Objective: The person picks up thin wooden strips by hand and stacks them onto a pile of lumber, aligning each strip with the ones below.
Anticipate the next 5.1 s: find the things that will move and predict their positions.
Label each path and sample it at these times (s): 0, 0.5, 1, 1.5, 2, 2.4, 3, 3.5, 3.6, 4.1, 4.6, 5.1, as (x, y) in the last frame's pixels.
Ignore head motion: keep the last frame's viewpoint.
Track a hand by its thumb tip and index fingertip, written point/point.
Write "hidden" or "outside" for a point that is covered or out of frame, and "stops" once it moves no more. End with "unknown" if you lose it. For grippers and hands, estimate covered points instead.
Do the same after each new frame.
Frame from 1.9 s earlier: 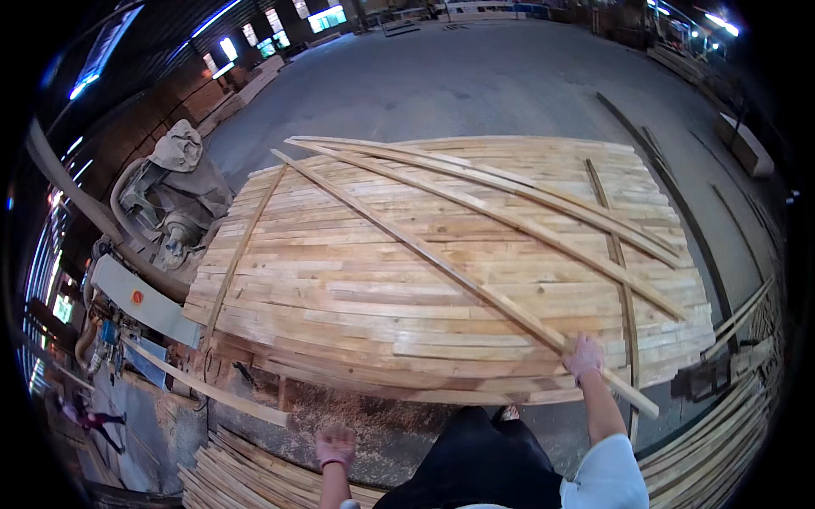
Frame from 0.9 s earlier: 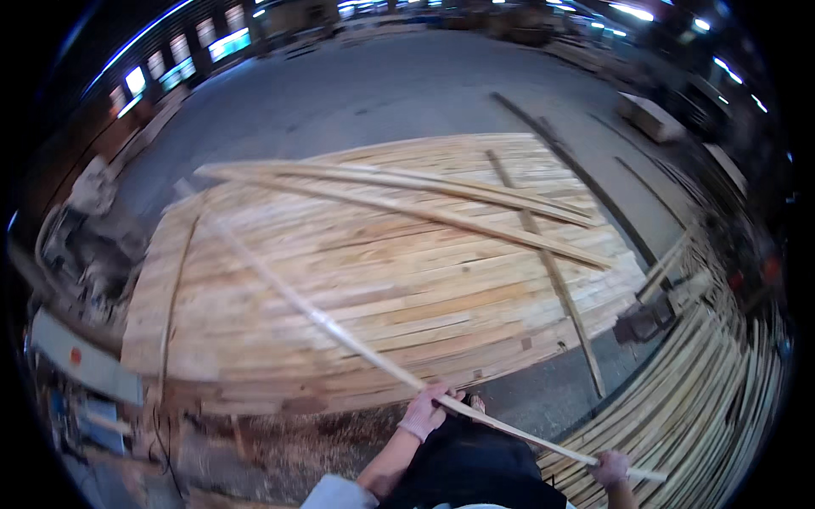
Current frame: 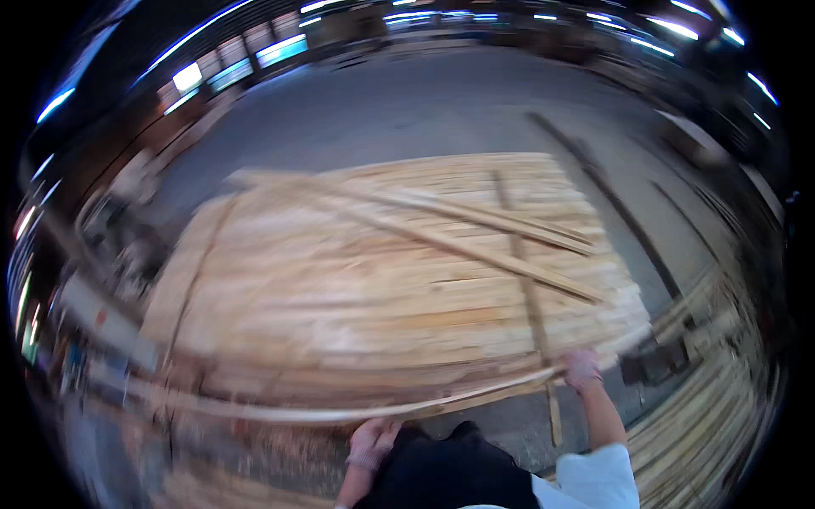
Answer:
long pale wooden strip: (344, 415) (273, 426) (264, 420) (256, 428) (201, 414) (171, 385) (148, 350) (148, 350) (148, 350) (148, 350) hidden hidden
long pale wooden strip: (439, 241) (439, 241) (439, 241) (439, 241) (439, 241) (439, 241) (439, 241) (398, 247) (393, 255) (334, 293) (283, 321) (259, 417)
left hand: (397, 424)/(392, 422) (364, 414)/(365, 405) (308, 425)/(317, 418) (384, 430)/(388, 419) (305, 416)/(318, 409) (228, 402)/(238, 403) (269, 469)/(282, 460) (296, 428)/(308, 433) (306, 402)/(316, 410) (374, 347)/(379, 353) (416, 410)/(425, 403) (401, 418)/(409, 413)
right hand: (566, 374)/(568, 367) (551, 360)/(545, 341) (514, 393)/(511, 375) (509, 388)/(510, 388) (517, 393)/(518, 386) (353, 418)/(367, 416) (378, 345)/(388, 336) (504, 277)/(505, 270) (499, 289)/(502, 285) (483, 469)/(491, 448) (565, 466)/(575, 453) (563, 383)/(568, 366)

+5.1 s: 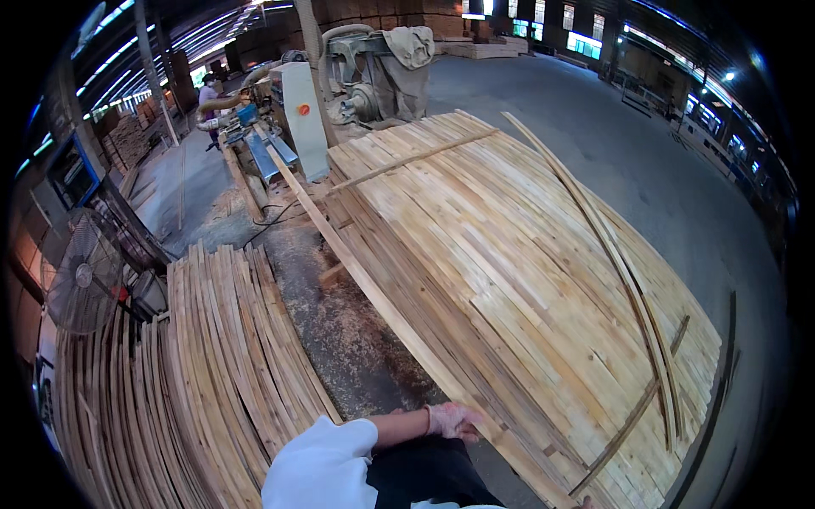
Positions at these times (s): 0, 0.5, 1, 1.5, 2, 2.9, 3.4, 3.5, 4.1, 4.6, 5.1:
long pale wooden strip: (376, 299) (339, 251) (349, 216) (359, 195) (399, 169) hidden hidden hidden hidden hidden hidden
long pale wooden strip: (614, 257) (614, 257) (614, 257) (614, 257) (632, 284) (571, 254) (530, 261) (517, 257) (410, 289) (344, 245) (354, 223)
left hand: (479, 416)/(485, 417) (440, 371)/(445, 375) (400, 333)/(408, 341) (359, 288)/(364, 291) (525, 356)/(520, 342) (542, 314)/(553, 330) (526, 399)/(525, 403) (519, 420)/(521, 422) (513, 434)/(516, 437) (366, 272)/(382, 277) (393, 337)/(415, 346)
right hand: (571, 508)/(586, 503) (505, 464)/(522, 442) (429, 383)/(447, 377) (495, 372)/(507, 366) (646, 369)/(655, 369) (518, 487)/(519, 483) outside outside outside/(582, 505) (546, 480)/(559, 466) (395, 337)/(410, 332)

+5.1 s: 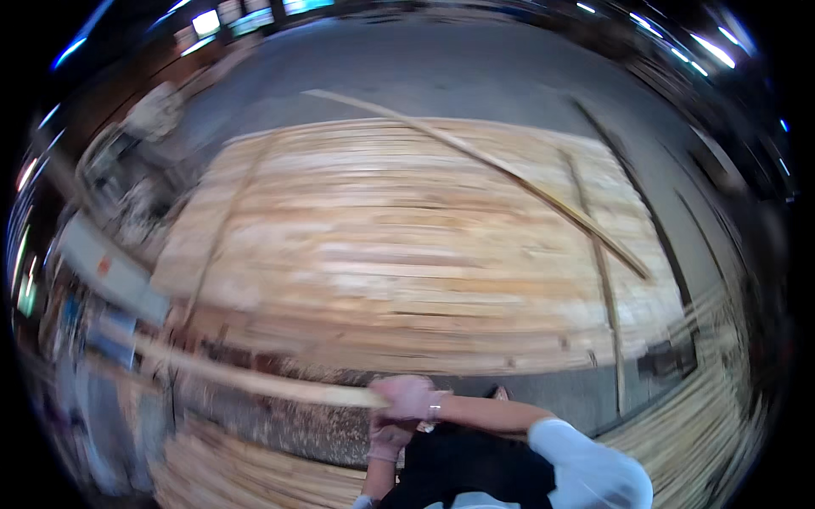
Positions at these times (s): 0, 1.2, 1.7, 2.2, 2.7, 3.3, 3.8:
long pale wooden strip: (248, 380) (274, 263) hidden hidden hidden hidden hidden
long bowed wooden strip: (503, 169) (536, 170) (533, 179) (540, 184) (580, 178) (600, 234) (601, 238)
left hand: (375, 407)/(397, 393) (520, 263)/(521, 269) (507, 214)/(522, 220) (526, 221)/(529, 226) (556, 204)/(559, 209) (546, 204)/(547, 210) (548, 195)/(549, 202)
right hand: (383, 413)/(386, 393) (633, 277)/(633, 273) (620, 383)/(616, 382) (635, 391)/(631, 377) (696, 353)/(695, 347) (691, 365)/(686, 338) (699, 333)/(684, 318)

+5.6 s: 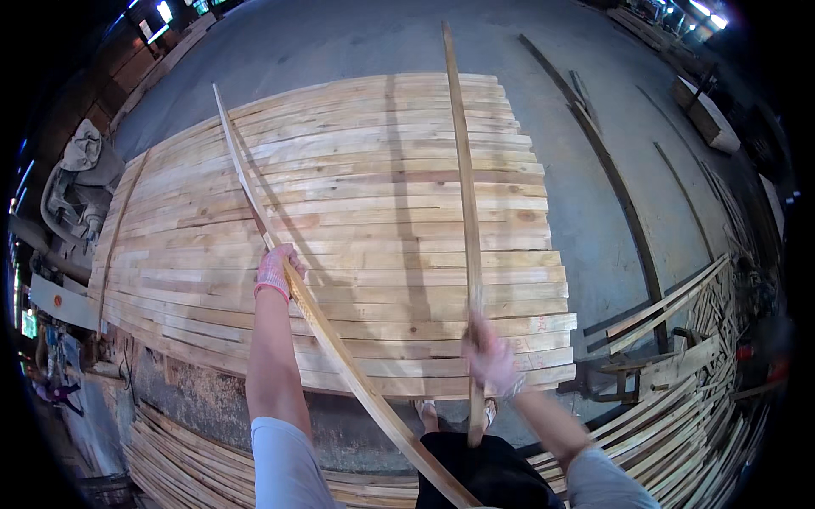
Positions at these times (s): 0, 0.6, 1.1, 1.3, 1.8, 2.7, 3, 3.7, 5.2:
long bowed wooden strip: (287, 270) (296, 266) (267, 226) stops
short dark wooden spacer stick: (470, 229) (524, 171) (525, 170) (517, 182) (471, 169) (436, 86) (442, 65) (424, 62) hidden
thick grey wooden beam: (585, 99) (585, 99) (585, 99) (585, 99) (585, 99) (585, 99) (585, 99) (585, 99) (589, 136)
left hand: (290, 248)/(286, 252) (302, 240)/(305, 247) (524, 175)/(494, 173) (545, 155)/(508, 153) (502, 214)/(479, 208) (492, 146)/(476, 150) (470, 95)/(448, 87) (465, 110)/(444, 106) (590, 108)/(576, 107)
right hand: (465, 347)/(471, 324) (539, 196)/(534, 177) (552, 198)/(542, 178) (536, 214)/(532, 198) (564, 203)/(548, 202) (476, 95)/(472, 97) (480, 104)/(474, 107) (597, 126)/(596, 131) (597, 131)/(605, 137)

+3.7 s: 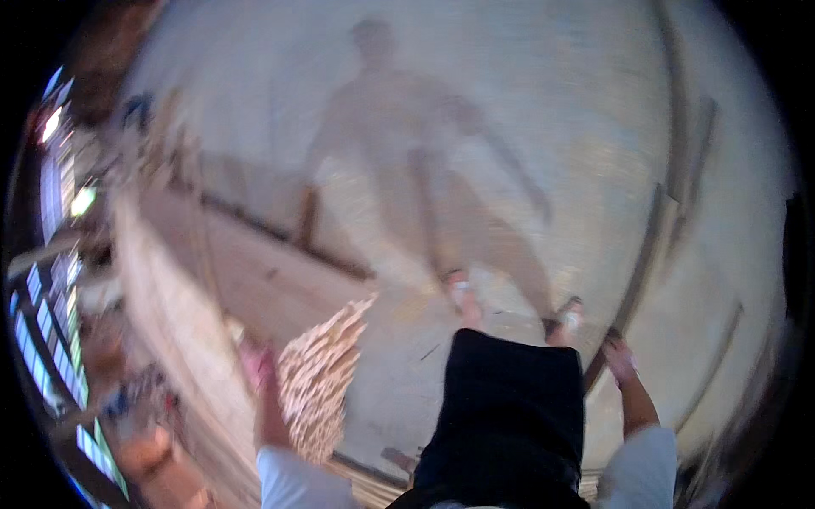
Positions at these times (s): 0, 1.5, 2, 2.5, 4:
short dark wooden spacer stick: (210, 267) hidden hidden hidden (274, 339)
thick grey wooden beam: (700, 159) (674, 239) (676, 247) (716, 248) (632, 155)
left hand: (271, 339)/(246, 333) (620, 331)/(605, 299) (624, 323)/(603, 290) (696, 311)/(697, 320) (553, 266)/(500, 270)
right hand: (608, 348)/(603, 348) (656, 285)/(664, 293) (659, 278)/(669, 280) (720, 317)/(699, 302) (641, 139)/(620, 147)

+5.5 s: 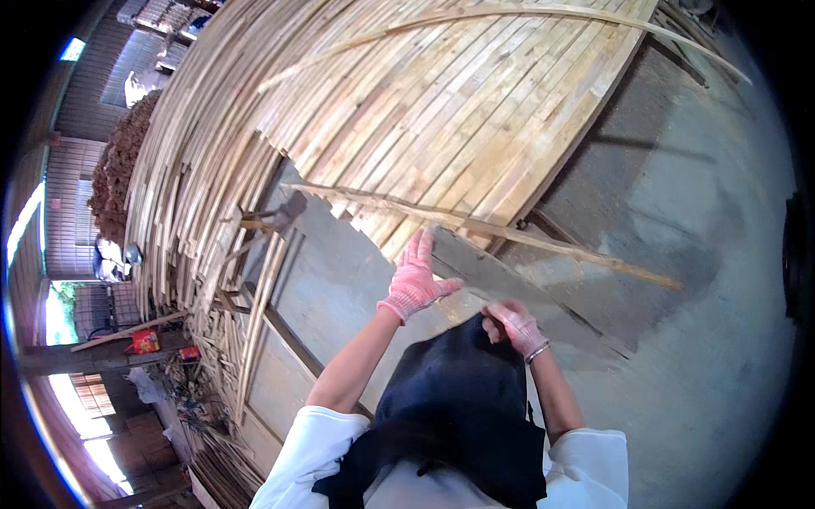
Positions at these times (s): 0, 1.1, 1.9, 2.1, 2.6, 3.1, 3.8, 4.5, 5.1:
thick grey wooden beam: (516, 290) (490, 272) stops
left hand: (461, 289)/(427, 230) (363, 424)/(293, 408) (252, 334)/(232, 329) (248, 332)/(216, 295) (244, 337)/(214, 304) (257, 347)/(235, 316) (257, 337)/(234, 292) (266, 349)/(248, 319) (260, 349)/(253, 336)
right hand: (489, 307)/(485, 313) (348, 432)/(351, 424) (256, 351)/(256, 344) (242, 336)/(239, 329) (246, 349)/(255, 334) (256, 350)/(261, 339) (263, 345)/(266, 329) (271, 354)/(272, 344) (260, 355)/(263, 345)

